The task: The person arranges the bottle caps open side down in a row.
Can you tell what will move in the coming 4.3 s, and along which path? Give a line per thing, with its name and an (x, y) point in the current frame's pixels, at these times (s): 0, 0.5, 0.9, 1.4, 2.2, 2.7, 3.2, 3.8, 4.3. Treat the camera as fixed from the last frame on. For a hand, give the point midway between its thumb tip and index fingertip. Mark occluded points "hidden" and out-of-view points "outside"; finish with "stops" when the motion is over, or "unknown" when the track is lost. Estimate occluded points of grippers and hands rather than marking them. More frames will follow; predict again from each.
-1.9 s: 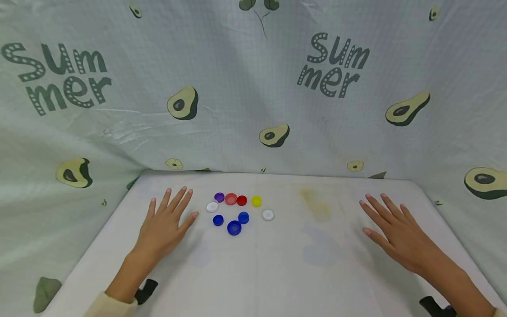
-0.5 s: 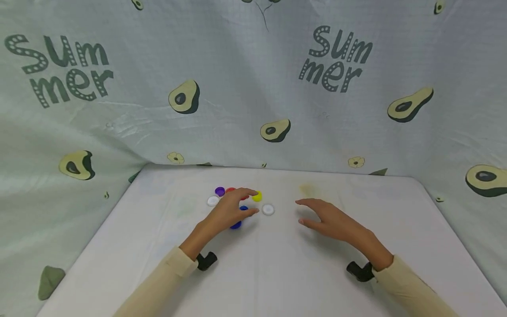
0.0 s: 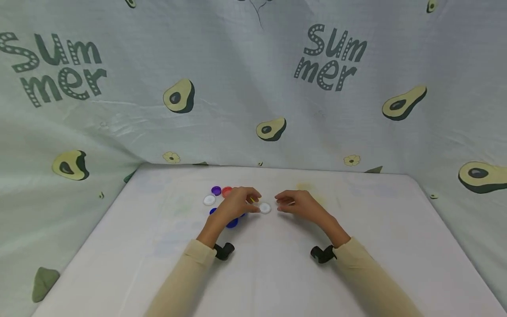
white bottle cap: (265, 208) (265, 207) (266, 203) (270, 201) (287, 191) (289, 188) (292, 187) (296, 191) (295, 190)
left hand: (257, 204) (257, 207) (259, 204) (263, 203) (279, 190) (279, 186) (281, 191) (286, 192) (286, 192)
right hand: (274, 203) (265, 207) (267, 204) (271, 203) (289, 192) (292, 191) (290, 191) (296, 195) (295, 193)

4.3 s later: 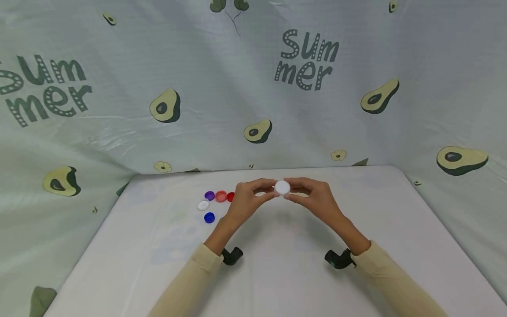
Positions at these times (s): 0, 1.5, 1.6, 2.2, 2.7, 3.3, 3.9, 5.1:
white bottle cap: (282, 188) (292, 181) (292, 182) (295, 187) stops
left hand: (274, 190) (285, 183) (285, 183) (288, 188) (288, 189) (257, 192) (216, 214) (223, 227)
right hand: (283, 191) (291, 183) (291, 183) (294, 187) (294, 190) (295, 189) (254, 217) (230, 227)

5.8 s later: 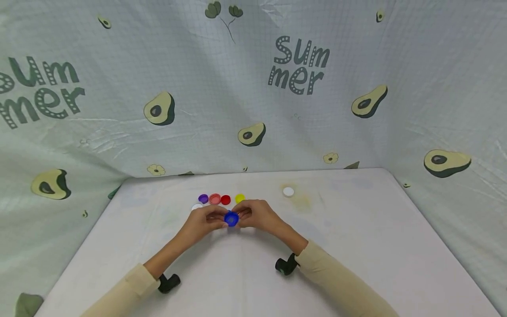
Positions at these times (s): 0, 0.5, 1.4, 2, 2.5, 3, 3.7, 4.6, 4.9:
large blue bottle cap: (231, 218) (240, 212) (245, 198) (262, 185) (275, 180) (281, 179) (292, 176) (299, 176) (301, 180)
left hand: (224, 219) (232, 213) (238, 199) (250, 185) (265, 181) (273, 181) (286, 177) (294, 176) (296, 180)
right hand: (231, 220) (238, 214) (247, 201) (263, 188) (277, 180) (282, 182) (294, 179) (299, 178) (300, 182)

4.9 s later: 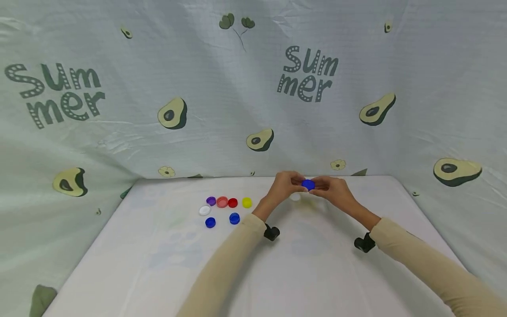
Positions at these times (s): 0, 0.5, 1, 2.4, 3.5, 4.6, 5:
large blue bottle cap: (308, 185) (310, 184) (310, 192) (308, 197) stops
left hand: (303, 185) (306, 185) (305, 192) (302, 199) (243, 206) (231, 219) (232, 221)
right hand: (307, 187) (309, 187) (308, 194) (307, 199) (266, 209) (236, 221) (235, 221)

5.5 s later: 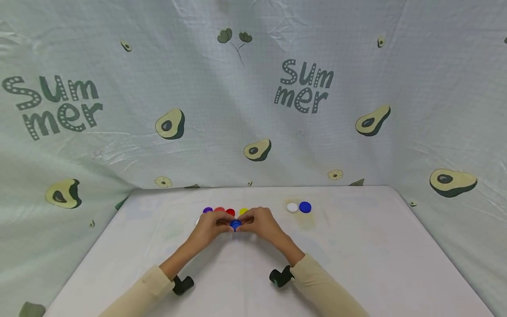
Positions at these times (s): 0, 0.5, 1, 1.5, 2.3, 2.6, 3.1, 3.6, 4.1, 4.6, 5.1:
small blue bottle cap: (235, 225) (239, 224) (246, 224) (260, 220) (288, 213) (298, 206) (308, 198) (313, 197) (319, 194) (316, 195) (318, 199)
left hand: (231, 226) (235, 224) (241, 224) (255, 220) (283, 214) (292, 206) (300, 198) (308, 196) (315, 194) (312, 196) (313, 200)
right hand: (233, 226) (238, 225) (244, 225) (258, 221) (286, 214) (297, 210) (307, 199) (312, 199) (318, 196) (315, 198) (316, 200)

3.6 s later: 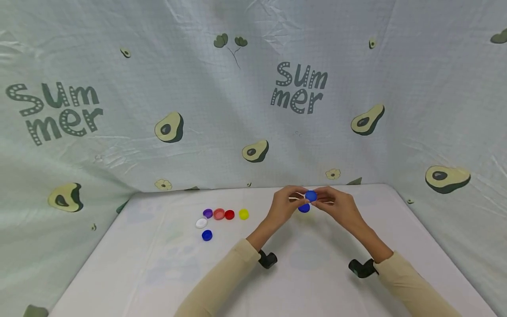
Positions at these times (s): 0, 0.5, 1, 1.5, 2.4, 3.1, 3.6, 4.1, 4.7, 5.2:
small blue bottle cap: (311, 195) (317, 193) (314, 194) (316, 198) (316, 203) stops
left hand: (305, 195) (313, 193) (310, 195) (311, 199) (310, 203) (302, 200) (253, 203) (234, 212) stops
right hand: (310, 198) (316, 195) (313, 197) (314, 200) (314, 203) (314, 203) (275, 209) (247, 215) (243, 216) (242, 217)

